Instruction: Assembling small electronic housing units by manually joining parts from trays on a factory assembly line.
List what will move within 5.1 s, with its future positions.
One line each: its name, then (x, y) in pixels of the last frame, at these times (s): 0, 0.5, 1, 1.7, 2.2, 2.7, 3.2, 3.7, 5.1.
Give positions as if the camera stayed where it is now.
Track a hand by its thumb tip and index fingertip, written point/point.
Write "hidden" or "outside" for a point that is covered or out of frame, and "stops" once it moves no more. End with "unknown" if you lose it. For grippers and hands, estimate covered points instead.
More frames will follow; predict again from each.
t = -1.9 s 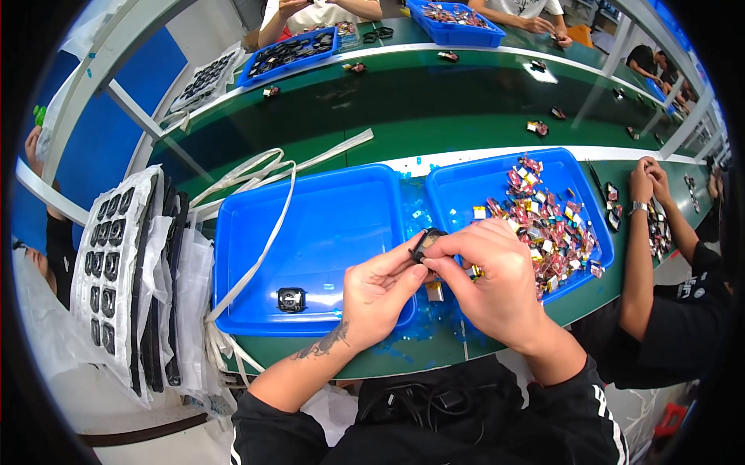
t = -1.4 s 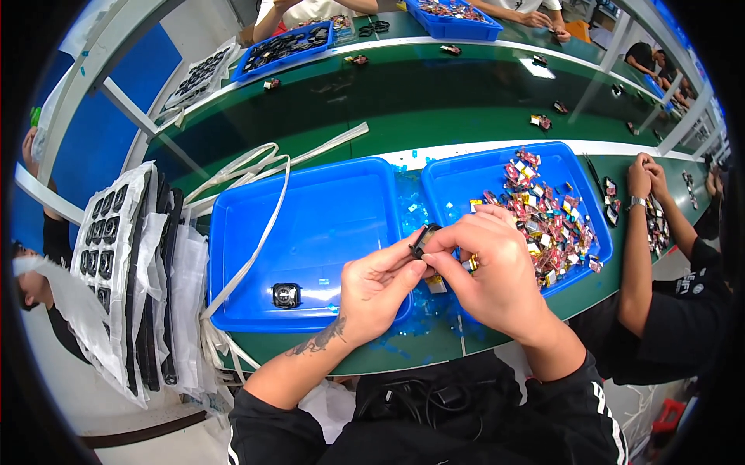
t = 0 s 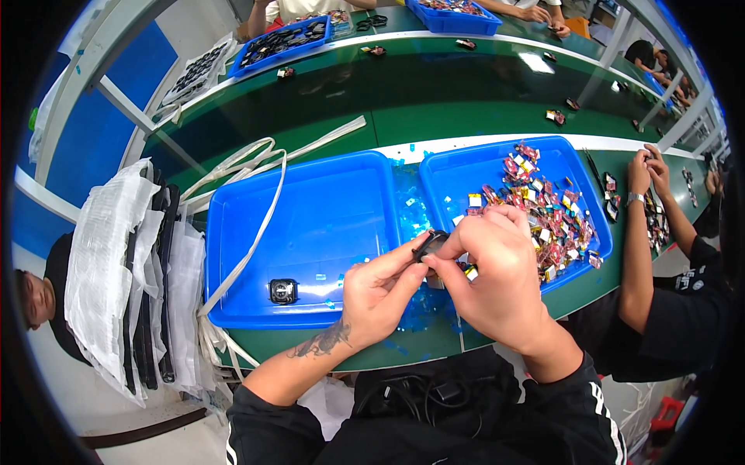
black housing with red circuit board and battery: (430, 244) (423, 241) (412, 242) (430, 248) (423, 241) (418, 242) (395, 120) (428, 119) (428, 119)
black square housing: (283, 291) (283, 291) (283, 291) (283, 291) (283, 291) (283, 291) hidden hidden (401, 241)
left hand: (420, 270)/(422, 229) (410, 250)/(408, 210) (414, 264)/(428, 234) (424, 272)/(430, 253) (430, 264)/(435, 236) (431, 264)/(436, 232) (336, 278)/(323, 244) (263, 271)/(259, 261) (439, 265)/(435, 255)
right hand: (442, 260)/(455, 261) (443, 249)/(464, 220) (455, 257)/(452, 235) (458, 261)/(456, 256) (447, 258)/(460, 232) (447, 252)/(461, 220) (420, 131)/(426, 105) (458, 124)/(459, 119) (442, 242)/(440, 234)

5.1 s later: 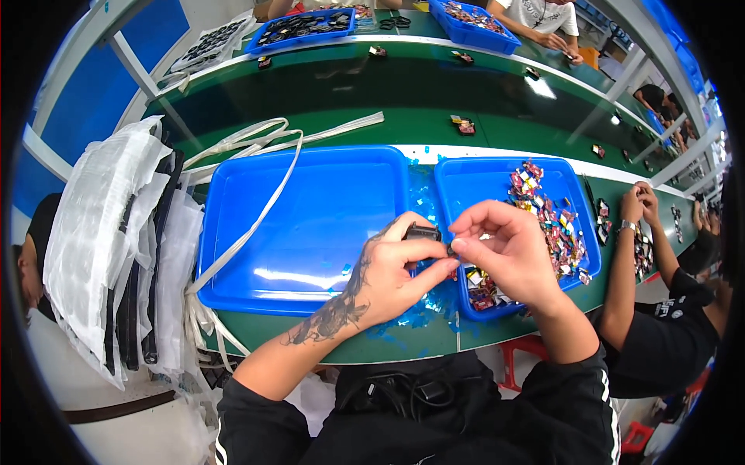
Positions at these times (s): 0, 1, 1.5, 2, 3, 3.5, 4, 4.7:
black square housing: (421, 236) (409, 234) (411, 235) (434, 253) (450, 236) (449, 237) (454, 240) (460, 247)
red circuit board with battery: (456, 265) (437, 266) (461, 243) (458, 255) (452, 277) (449, 277) (445, 267) hidden
left hand: (449, 265)/(445, 255) (436, 262)/(436, 251) (422, 248)/(427, 229) (420, 258)/(422, 237) (435, 261)/(444, 226) (435, 266)/(442, 228) (433, 265)/(438, 229) (434, 270)/(443, 237)
right hand: (457, 242)/(455, 235) (459, 248)/(459, 239) (479, 238)/(475, 231) (438, 280)/(429, 272) (452, 256)/(457, 240) (448, 256)/(451, 246) (450, 256)/(452, 249) (452, 261)/(471, 255)

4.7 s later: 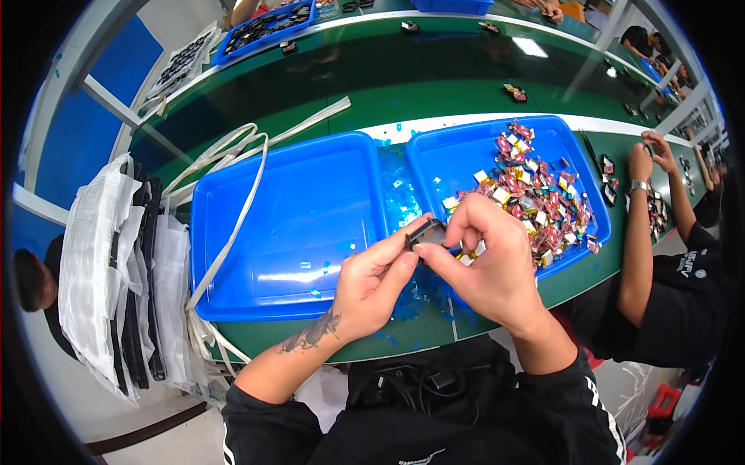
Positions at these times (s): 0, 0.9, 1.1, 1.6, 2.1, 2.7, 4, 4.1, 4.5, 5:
black square housing: (426, 234) (396, 226) (389, 235) (377, 230) (386, 220) (403, 216) (420, 91) (423, 99) (424, 91) (424, 91)
red circuit board with battery: hidden (411, 262) (407, 265) (389, 256) (394, 247) (414, 239) (411, 91) (417, 100) (418, 87) (418, 87)
black square housing: hidden hidden hidden hidden hidden hidden (367, 278) (368, 281) (336, 203) (352, 204)
left hand: (414, 258)/(422, 220) (404, 258)/(419, 228) (411, 259)/(418, 230) (400, 243)/(410, 235) (407, 252)/(415, 202) (401, 247)/(413, 204) (360, 279)/(357, 252) (365, 281)/(359, 262) (340, 203)/(340, 189) (358, 205)/(368, 188)
right hand: (431, 247)/(451, 238) (437, 254)/(441, 246) (448, 250)/(452, 244) (436, 245)/(443, 232) (438, 236)/(453, 209) (431, 236)/(445, 211) (417, 101)/(435, 80) (421, 107)/(438, 88) (490, 123)/(491, 123) (503, 175)/(508, 163)

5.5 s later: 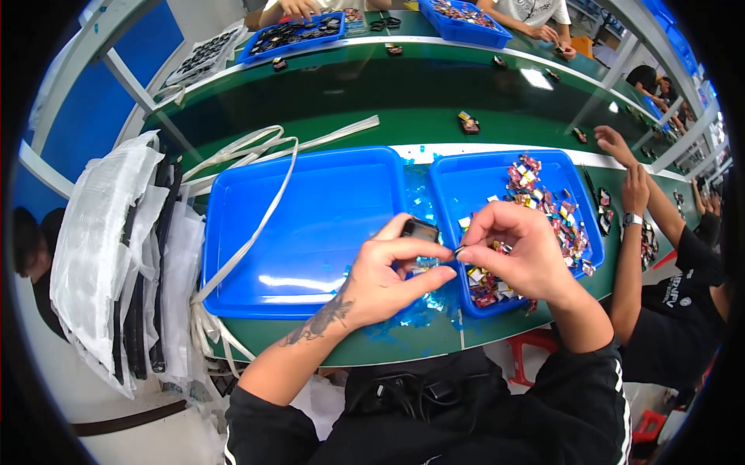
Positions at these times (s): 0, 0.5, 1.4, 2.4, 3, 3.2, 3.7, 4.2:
black square housing: (419, 234) (410, 230) (417, 234) (431, 230) (433, 231) (437, 235) (425, 224) (432, 251)
red circuit board with battery: (468, 260) (444, 254) (444, 256) (432, 261) (433, 269) (433, 272) (432, 258) (446, 271)
left hand: (443, 273)/(444, 253) (435, 262)/(434, 251) (437, 259)/(444, 256) (424, 248)/(432, 216) (425, 253)/(430, 217) (423, 255)/(432, 219) (417, 247)/(430, 224) (433, 278)/(438, 263)
right hand: (464, 257)/(472, 243) (447, 246)/(455, 240) (451, 248)/(439, 233) (438, 247)/(441, 240) (438, 243)/(443, 241) (442, 246)/(457, 247) (447, 260)/(449, 245) (462, 263)/(460, 260)

